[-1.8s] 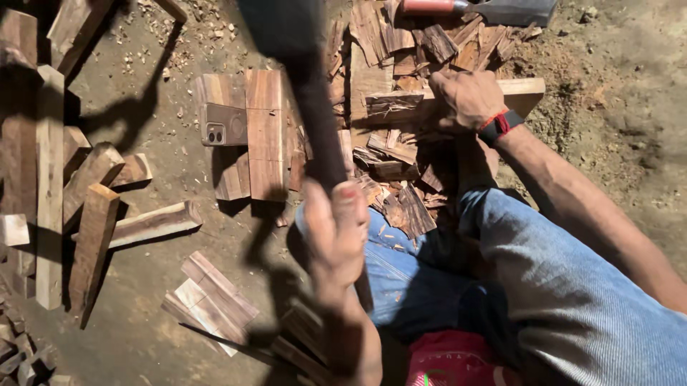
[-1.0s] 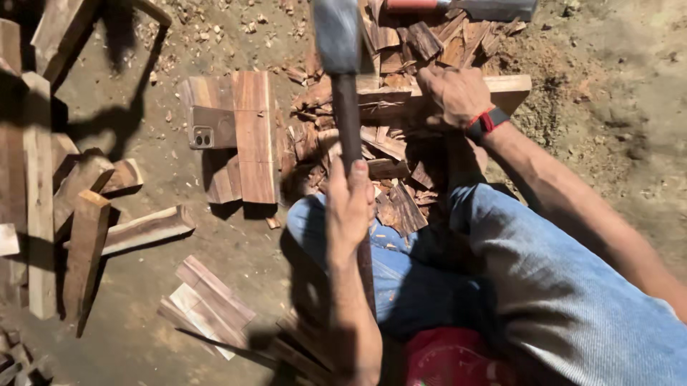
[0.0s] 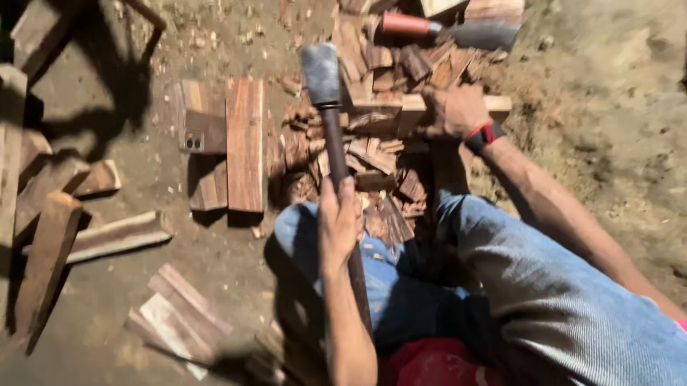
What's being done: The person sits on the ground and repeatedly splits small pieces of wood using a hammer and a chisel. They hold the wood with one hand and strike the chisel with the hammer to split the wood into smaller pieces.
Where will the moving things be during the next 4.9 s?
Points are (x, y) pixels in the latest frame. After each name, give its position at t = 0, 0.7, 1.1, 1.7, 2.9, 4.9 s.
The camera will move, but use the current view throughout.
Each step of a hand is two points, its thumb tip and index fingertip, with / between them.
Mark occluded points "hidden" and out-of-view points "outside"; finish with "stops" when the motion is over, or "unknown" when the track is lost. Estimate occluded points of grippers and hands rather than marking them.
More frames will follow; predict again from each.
axe with dark handle: (336, 152) (306, 129) (357, 137) (350, 134) (339, 115) hidden
left hand: (348, 180)/(353, 184) (337, 188)/(348, 191) (369, 164)/(373, 168) (367, 172)/(371, 175) (356, 168)/(360, 177) unknown
right hand: (423, 132)/(433, 96) (425, 130)/(421, 87) (428, 124)/(427, 87) (432, 121)/(425, 87) (427, 129)/(428, 94) (380, 124)/(376, 87)

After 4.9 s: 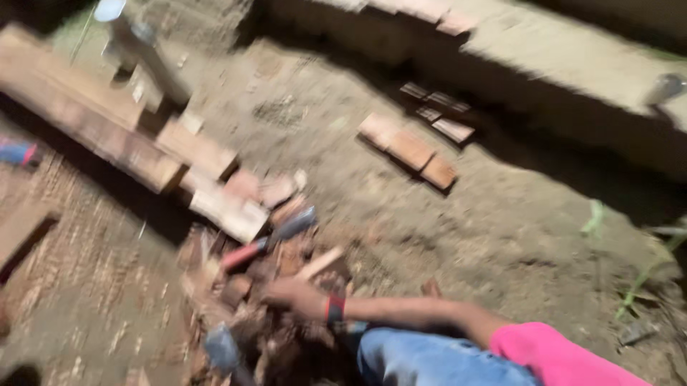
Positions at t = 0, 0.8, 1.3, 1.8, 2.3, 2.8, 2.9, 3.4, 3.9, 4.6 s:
axe with dark handle: hidden outside outside (198, 380) (264, 384) outside outside (241, 371) outside (269, 359)
right hand: (280, 317)/(256, 295) (321, 294)/(301, 265) (322, 296)/(303, 269) (319, 291)/(300, 267) (318, 295)/(298, 267) (314, 298)/(292, 270) (316, 296)/(298, 271) (321, 295)/(297, 267) stops

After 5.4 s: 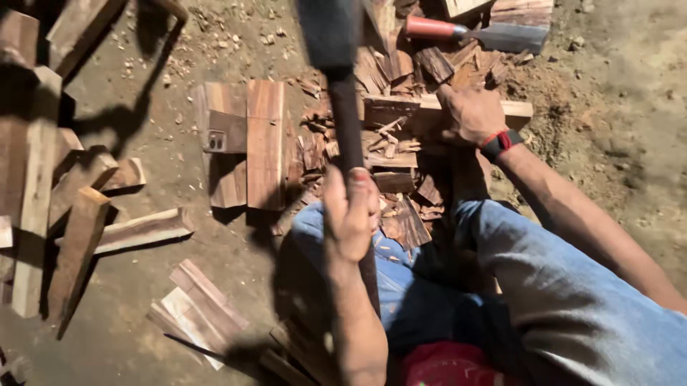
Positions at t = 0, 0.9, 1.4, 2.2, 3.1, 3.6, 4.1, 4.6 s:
axe with dark handle: (348, 131) (381, 150) (394, 153) (324, 124) (392, 157) (397, 153) (374, 136) (361, 130)
left hand: (359, 178)/(368, 179) (388, 161)/(394, 172) (399, 163)/(402, 172) (347, 176)/(360, 171) (392, 167)/(396, 178) (398, 168)/(400, 178) (386, 169)/(390, 178) (377, 174)/(383, 185)

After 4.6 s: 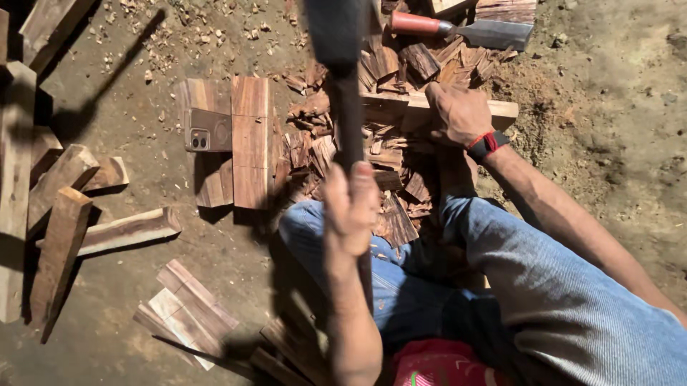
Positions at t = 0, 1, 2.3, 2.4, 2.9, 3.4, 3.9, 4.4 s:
axe with dark handle: (348, 127) (357, 133) (317, 173) (321, 172) (344, 151) (345, 136) (366, 141) (371, 163)
left hand: (364, 171)/(370, 182) (366, 173)/(368, 179) (320, 188)/(332, 197) (324, 187)/(334, 198) (348, 177)/(355, 181) (353, 158)/(360, 160) (374, 161)/(379, 168) (373, 165)/(367, 161)
right hand: (436, 118)/(434, 87) (438, 120)/(432, 81) (420, 115)/(436, 71) (446, 102)/(433, 70) (435, 128)/(437, 95) (432, 124)/(434, 92) (428, 135)/(435, 94) (425, 131)/(428, 82)

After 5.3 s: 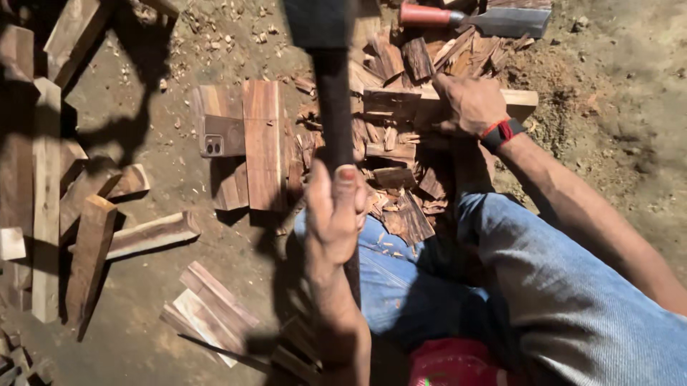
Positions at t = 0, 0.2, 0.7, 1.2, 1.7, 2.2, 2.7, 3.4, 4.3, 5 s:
axe with dark handle: (336, 118) (367, 151) (366, 151) (385, 146) (381, 142) (382, 139) (372, 135) (403, 160) (358, 223) (360, 218)
left hand: (347, 174)/(357, 179) (372, 163)/(377, 167) (371, 164)/(374, 171) (391, 171)/(395, 179) (386, 168)/(392, 174) (387, 168)/(395, 176) (381, 167)/(392, 174) (406, 176)/(405, 176) (365, 240)/(349, 235) (368, 232)/(349, 230)
right hand: (438, 125)/(442, 80) (441, 128)/(447, 85) (444, 123)/(444, 82) (441, 130)/(447, 87) (439, 126)/(445, 85) (438, 126)/(442, 84) (440, 128)/(443, 84) (443, 118)/(437, 76) (427, 110)/(420, 98) (392, 72)/(385, 53)

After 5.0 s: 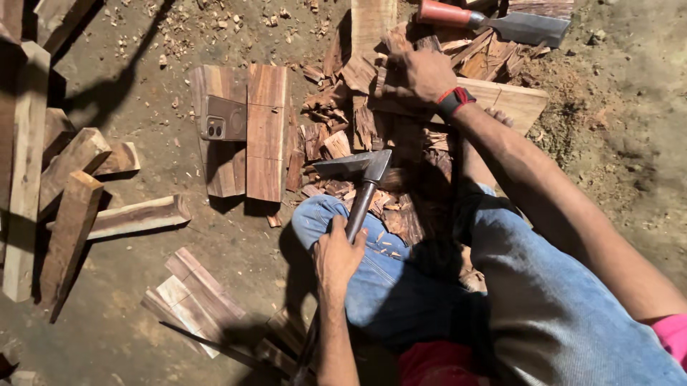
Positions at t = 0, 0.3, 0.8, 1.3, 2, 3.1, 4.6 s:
axe with dark handle: (356, 214) (358, 213) (360, 216) (359, 216) (349, 212) (363, 142) (371, 148)
short wooden plank with bark edge: (458, 100) (460, 99) (457, 114) (449, 123) (461, 112) (455, 122) (454, 117)
left hand: (364, 229)/(345, 226) (366, 227)/(347, 224) (370, 226)/(351, 220) (367, 228)/(349, 224) (357, 231)/(344, 218) (375, 161)/(373, 169) (381, 164)/(378, 171)
right hand: (400, 70)/(395, 50) (390, 75)/(389, 60) (441, 105)/(463, 106) (440, 125)/(456, 92) (464, 101)/(447, 84) (443, 139)/(460, 112) (443, 138)/(448, 93)

